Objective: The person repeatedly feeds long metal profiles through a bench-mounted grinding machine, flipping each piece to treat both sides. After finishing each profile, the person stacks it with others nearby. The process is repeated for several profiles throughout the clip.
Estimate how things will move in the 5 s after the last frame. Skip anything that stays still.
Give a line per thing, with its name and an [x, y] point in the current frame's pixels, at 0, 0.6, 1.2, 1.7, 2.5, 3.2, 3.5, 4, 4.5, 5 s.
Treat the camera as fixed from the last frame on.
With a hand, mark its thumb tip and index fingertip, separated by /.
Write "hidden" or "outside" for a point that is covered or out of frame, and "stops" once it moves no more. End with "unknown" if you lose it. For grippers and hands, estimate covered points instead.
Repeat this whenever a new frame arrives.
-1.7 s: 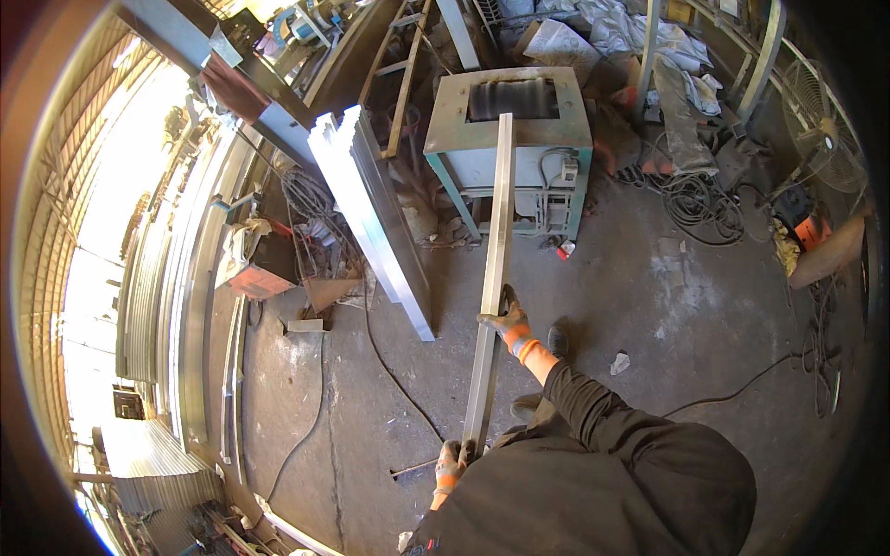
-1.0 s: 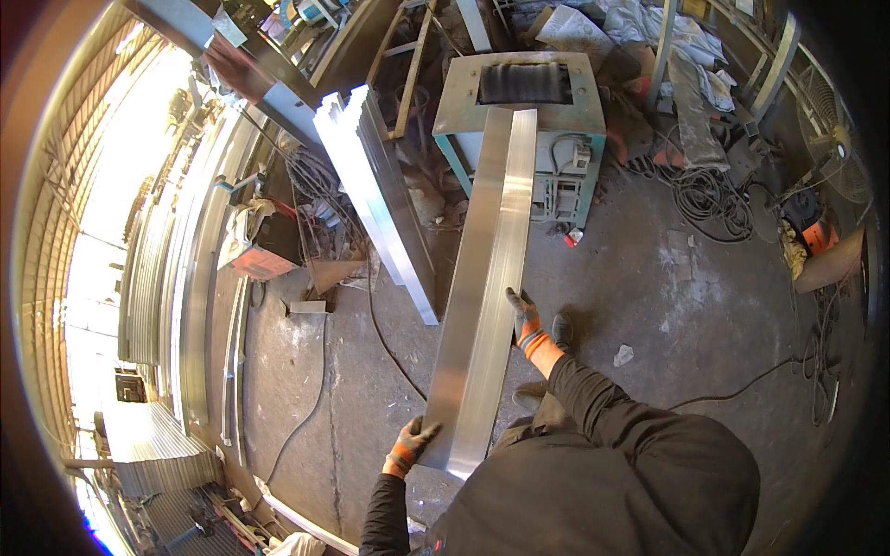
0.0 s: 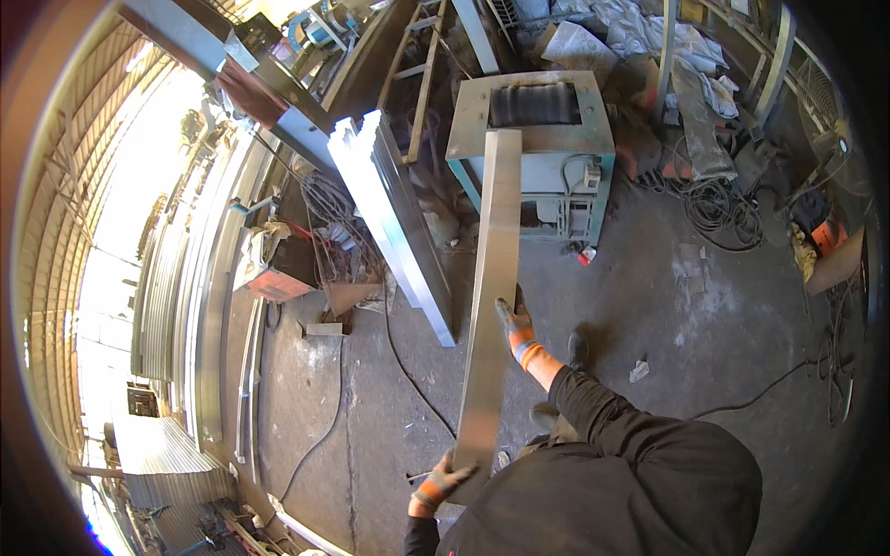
long silver rectangular metal profile: [492, 299] [488, 278] [536, 132] [537, 120] [518, 241] [529, 107] [531, 103] [521, 184] [503, 263] [349, 280]
left hand: [470, 468]/[467, 449] [465, 457]/[438, 447] [536, 211]/[534, 221] [536, 184]/[535, 193] [494, 406]/[478, 408] [544, 187]/[509, 157] [546, 178]/[517, 149] [525, 330]/[494, 290] [490, 437]/[449, 400] [375, 375]/[324, 359]
right hand: [495, 302]/[506, 285] [471, 301]/[501, 284] [518, 106]/[527, 94] [523, 94]/[527, 82] [500, 254]/[514, 217] [516, 92]/[526, 81] [520, 84]/[527, 74] [508, 175]/[518, 156] [495, 270]/[504, 271] [441, 269]/[425, 248]

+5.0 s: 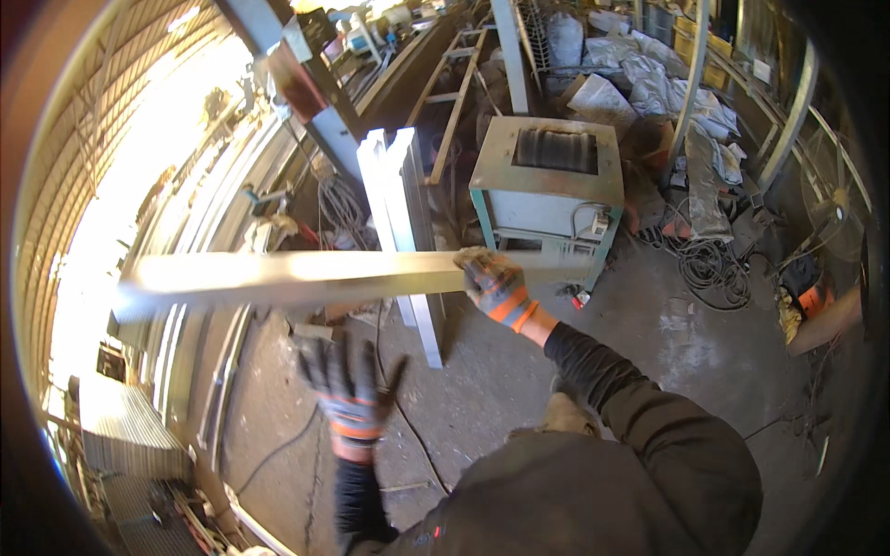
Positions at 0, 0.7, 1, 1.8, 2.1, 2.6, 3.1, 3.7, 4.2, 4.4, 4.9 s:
long silver rectangular metal profile: [382, 275] [544, 237] [561, 181] [553, 193] [541, 241] [552, 202] [556, 176] [540, 267] [558, 194] [567, 168] [560, 209]
left hand: [396, 366]/[362, 338] [485, 388]/[468, 374] [543, 288]/[525, 280] [543, 298]/[526, 292] [519, 381]/[500, 377] [532, 290]/[526, 297] [540, 231]/[543, 242] [500, 379]/[500, 386] [548, 275]/[557, 286] [557, 219]/[568, 226] [538, 294]/[555, 308]
right hand: [468, 280]/[459, 259] [568, 205]/[547, 187] [548, 166]/[556, 151] [546, 175]/[550, 161] [533, 228]/[537, 212] [536, 175]/[545, 158] [547, 139]/[550, 129] [529, 235]/[534, 218] [552, 161]/[558, 144] [561, 126]/[565, 114] [554, 174]/[560, 155]

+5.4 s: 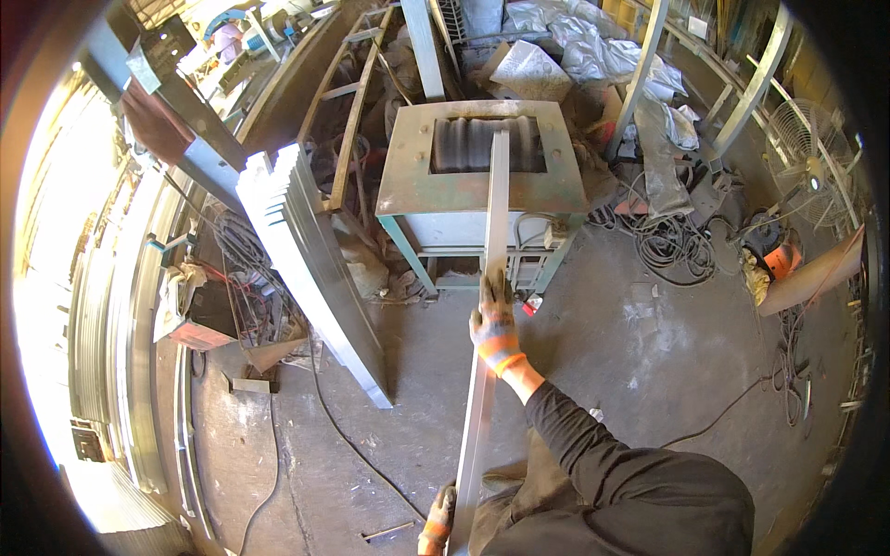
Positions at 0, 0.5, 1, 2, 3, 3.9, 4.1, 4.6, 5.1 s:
long silver rectangular metal profile: [488, 334] [500, 187] [496, 221] [463, 409] [482, 327] [498, 223] [497, 284] [486, 350] [492, 216]
left hand: [455, 489]/[460, 481] [506, 283]/[505, 284] [496, 369]/[497, 360] [420, 534]/[428, 533] [454, 508]/[441, 509] [490, 365]/[487, 370] [482, 431]/[480, 433] [471, 532]/[443, 525] [500, 362]/[482, 361]
right hand: [477, 311]/[487, 275] [474, 139]/[482, 124] [477, 189]/[480, 165] [475, 400]/[480, 372] [486, 293]/[504, 269] [475, 185]/[486, 160] [474, 247]/[487, 216] [472, 341]/[490, 311] [467, 190]/[482, 165]

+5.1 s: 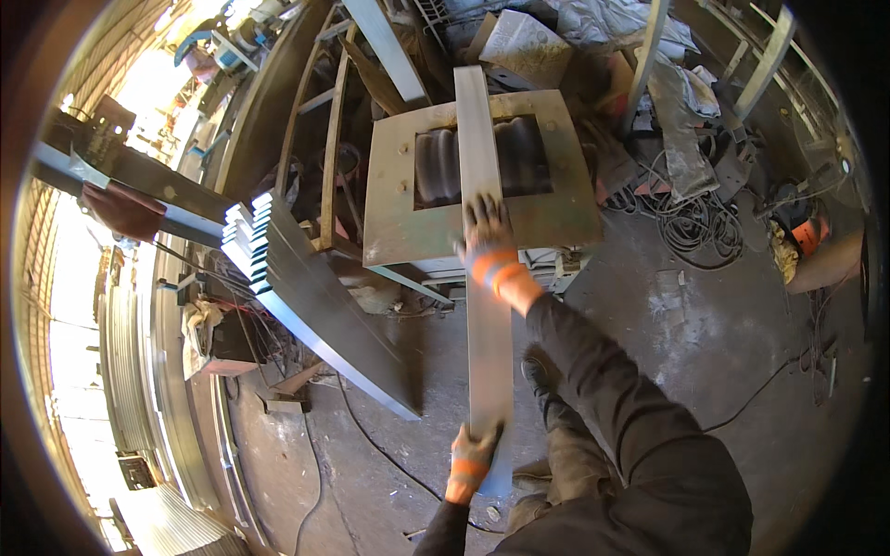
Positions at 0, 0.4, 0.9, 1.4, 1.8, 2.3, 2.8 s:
long silver rectangular metal profile: [487, 271] [491, 226] [476, 388] [427, 453] [307, 419] [238, 369] [292, 329]
left hand: [503, 432]/[487, 425] [502, 344]/[499, 358] [476, 510]/[468, 507] outside [319, 487]/[277, 470] [219, 358]/[233, 373] [266, 316]/[280, 313]
right hand: [456, 237]/[470, 202] [456, 172]/[464, 145] [447, 361]/[462, 327] [420, 456]/[425, 431] [329, 476]/[341, 427] [356, 405]/[352, 372] [446, 448]/[476, 429]

